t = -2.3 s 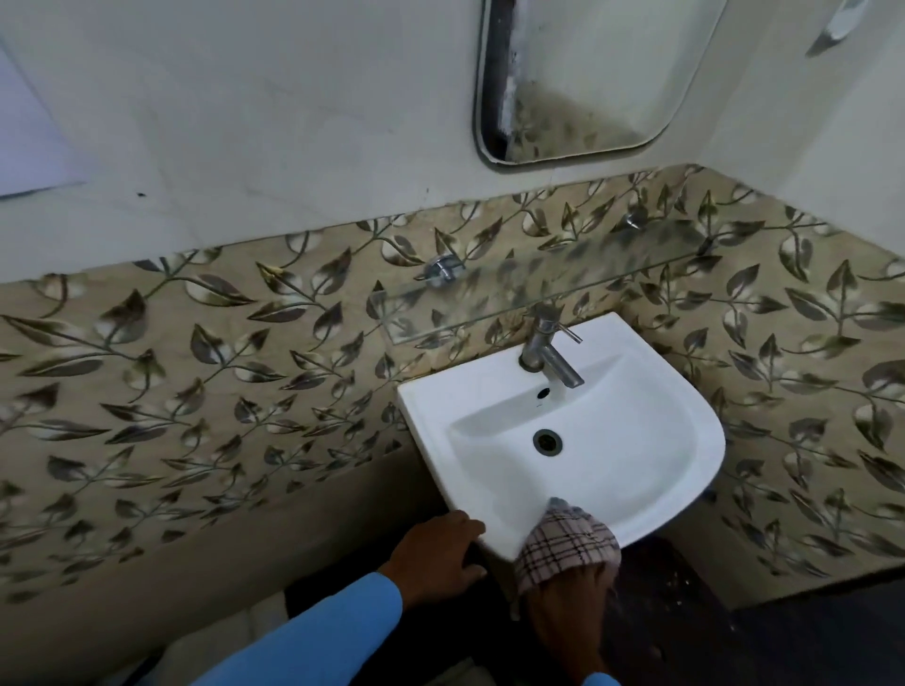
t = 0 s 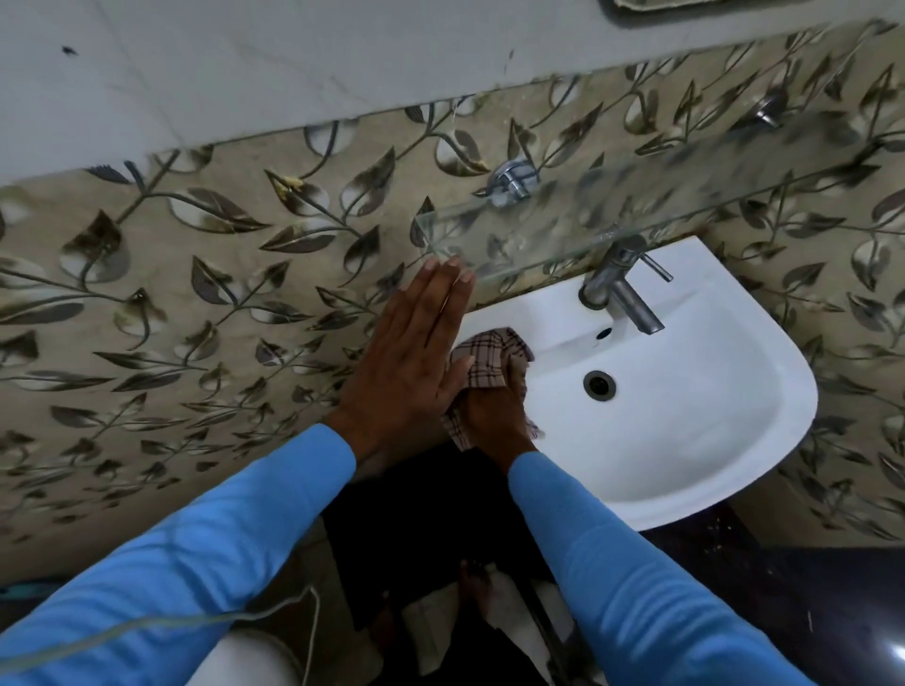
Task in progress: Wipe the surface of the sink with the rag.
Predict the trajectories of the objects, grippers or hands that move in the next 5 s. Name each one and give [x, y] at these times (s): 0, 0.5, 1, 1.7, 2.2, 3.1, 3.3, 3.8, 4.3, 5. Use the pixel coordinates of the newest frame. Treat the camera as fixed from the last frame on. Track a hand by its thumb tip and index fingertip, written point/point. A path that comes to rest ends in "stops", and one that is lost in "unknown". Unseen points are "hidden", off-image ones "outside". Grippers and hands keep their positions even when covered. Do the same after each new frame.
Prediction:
pink checkered rag: hidden [534, 342] [533, 330] [551, 319] [494, 368] [659, 497] [572, 468] [763, 394] [696, 452] [721, 299]
left hand: [467, 349]/[458, 276] [448, 356]/[459, 277] [436, 356]/[455, 278] [438, 351]/[454, 278] [442, 354]/[452, 280] [462, 345]/[458, 275] [464, 346]/[454, 275] [467, 336]/[448, 275] [468, 332]/[449, 270] [460, 329]/[435, 271]

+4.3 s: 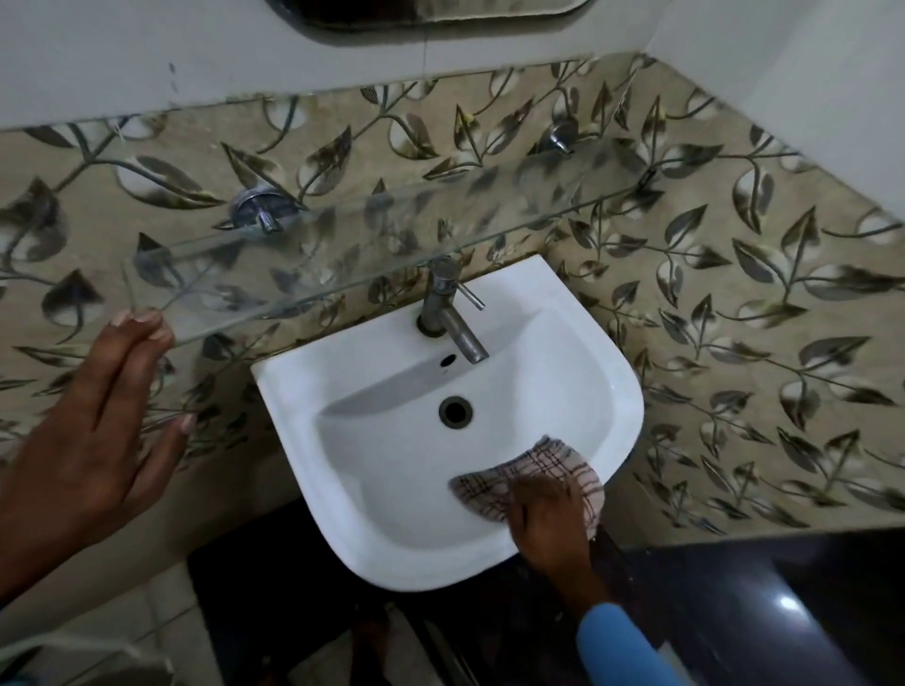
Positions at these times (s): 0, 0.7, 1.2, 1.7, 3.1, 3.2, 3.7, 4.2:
pink checkered rag: [534, 478] [555, 318] [481, 345] [498, 323] [384, 470] [366, 474] [552, 362] [356, 432]
right hand: [517, 504]/[515, 503] [539, 303]/[543, 294] [483, 320]/[473, 309] [498, 335]/[491, 320] [379, 495]/[355, 460] [356, 494]/[339, 458] [532, 405]/[534, 347] [346, 437]/[354, 411]

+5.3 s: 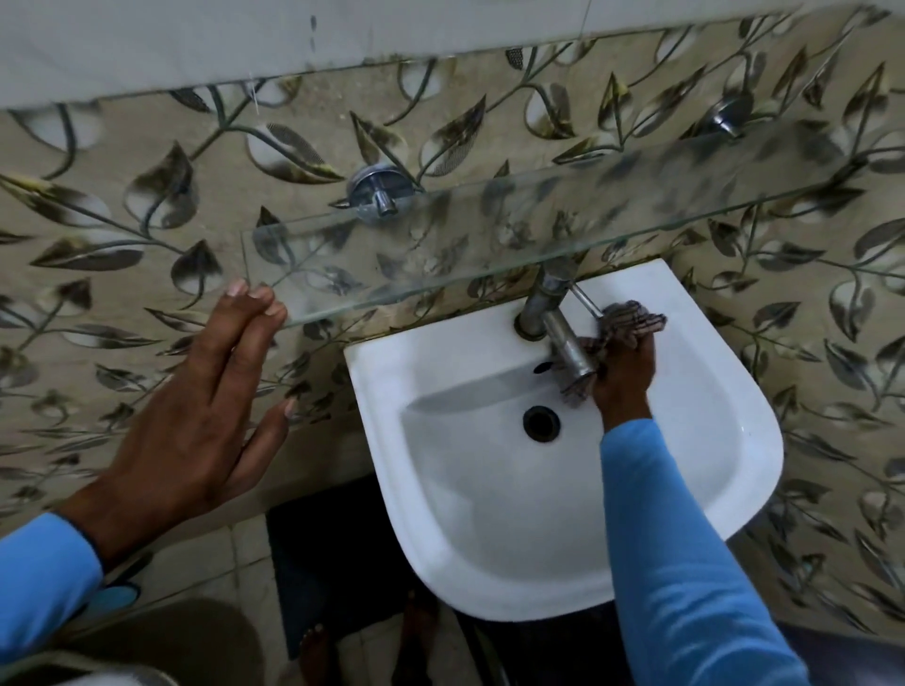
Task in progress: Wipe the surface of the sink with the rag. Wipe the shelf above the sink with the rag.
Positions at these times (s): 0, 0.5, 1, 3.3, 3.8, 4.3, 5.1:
pink checkered rag: [617, 337] [406, 386] [383, 363] hidden [557, 367] [567, 345] [688, 239]
right hand: [612, 342]/[616, 322] [419, 392]/[419, 376] [399, 369]/[393, 352] unknown

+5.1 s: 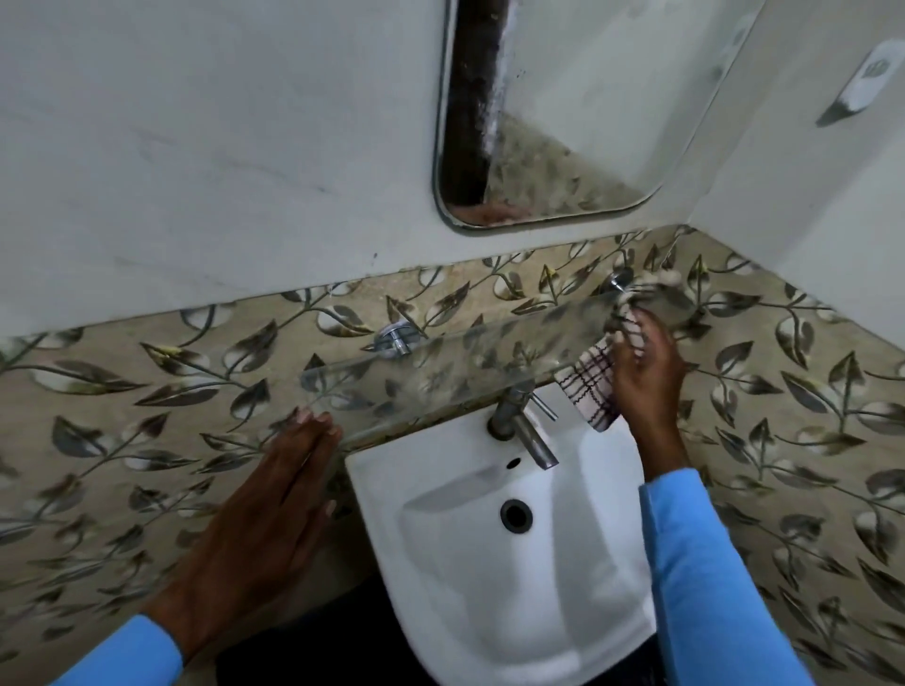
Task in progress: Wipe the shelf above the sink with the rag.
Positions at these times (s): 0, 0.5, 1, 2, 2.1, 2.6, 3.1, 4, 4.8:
pink checkered rag: [605, 365] [367, 414] [519, 356] [449, 389] [465, 389] [667, 279] [625, 308] [521, 377] [520, 367]
left hand: [328, 497]/[331, 427] [325, 503]/[323, 430] [339, 511]/[318, 428] [353, 479]/[332, 405] [352, 480]/[332, 406] [350, 477]/[329, 410] [333, 464]/[325, 409] [342, 469]/[321, 397] [338, 477]/[326, 408]
right hand: [619, 338]/[629, 316] [357, 396]/[353, 382] [521, 345]/[517, 345] [461, 389]/[447, 371] [478, 372]/[459, 357] [687, 250]/[687, 241] [631, 296]/[634, 290] [538, 360]/[523, 358] [514, 397]/[526, 369]

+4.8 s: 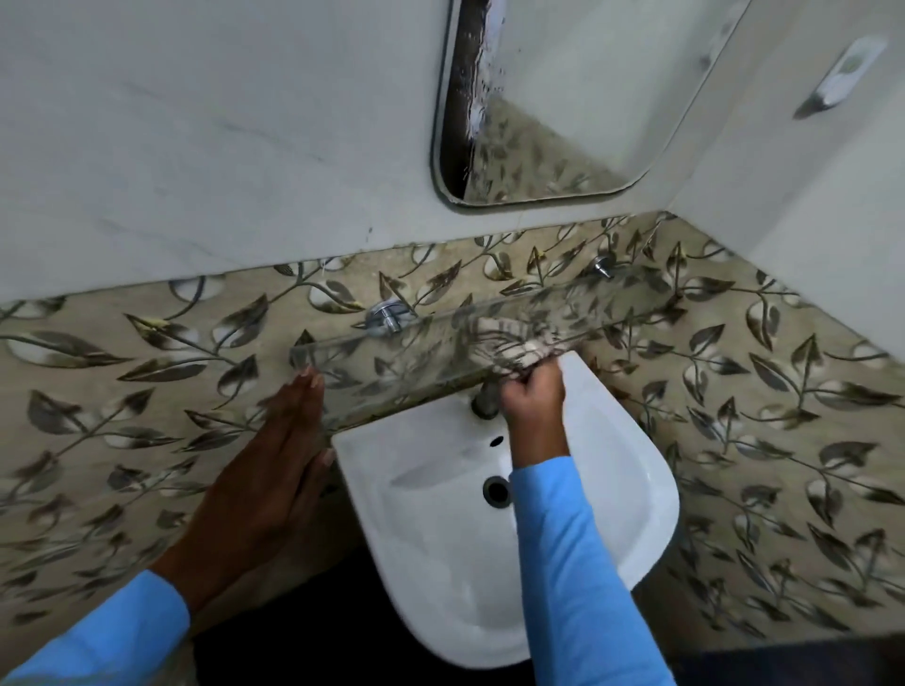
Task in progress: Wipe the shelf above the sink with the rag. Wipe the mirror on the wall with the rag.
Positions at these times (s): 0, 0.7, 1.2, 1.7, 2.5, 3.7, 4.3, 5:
pink checkered rag: [509, 347] [459, 369] [446, 376] [635, 313] [443, 380] [431, 357] [534, 195] [508, 66]
left hand: [334, 451]/[320, 383] [347, 465]/[326, 382] [349, 465]/[327, 384] [350, 463]/[325, 379] [344, 462]/[323, 383] [413, 315]/[435, 293] [518, 57]/[544, 4] outside
right hand: [503, 375]/[515, 348] [455, 368]/[451, 352] [466, 371]/[445, 352] [619, 328]/[628, 314] [448, 381]/[479, 362] [417, 332]/[432, 299] [546, 166]/[583, 139] [532, 112]/[559, 15]

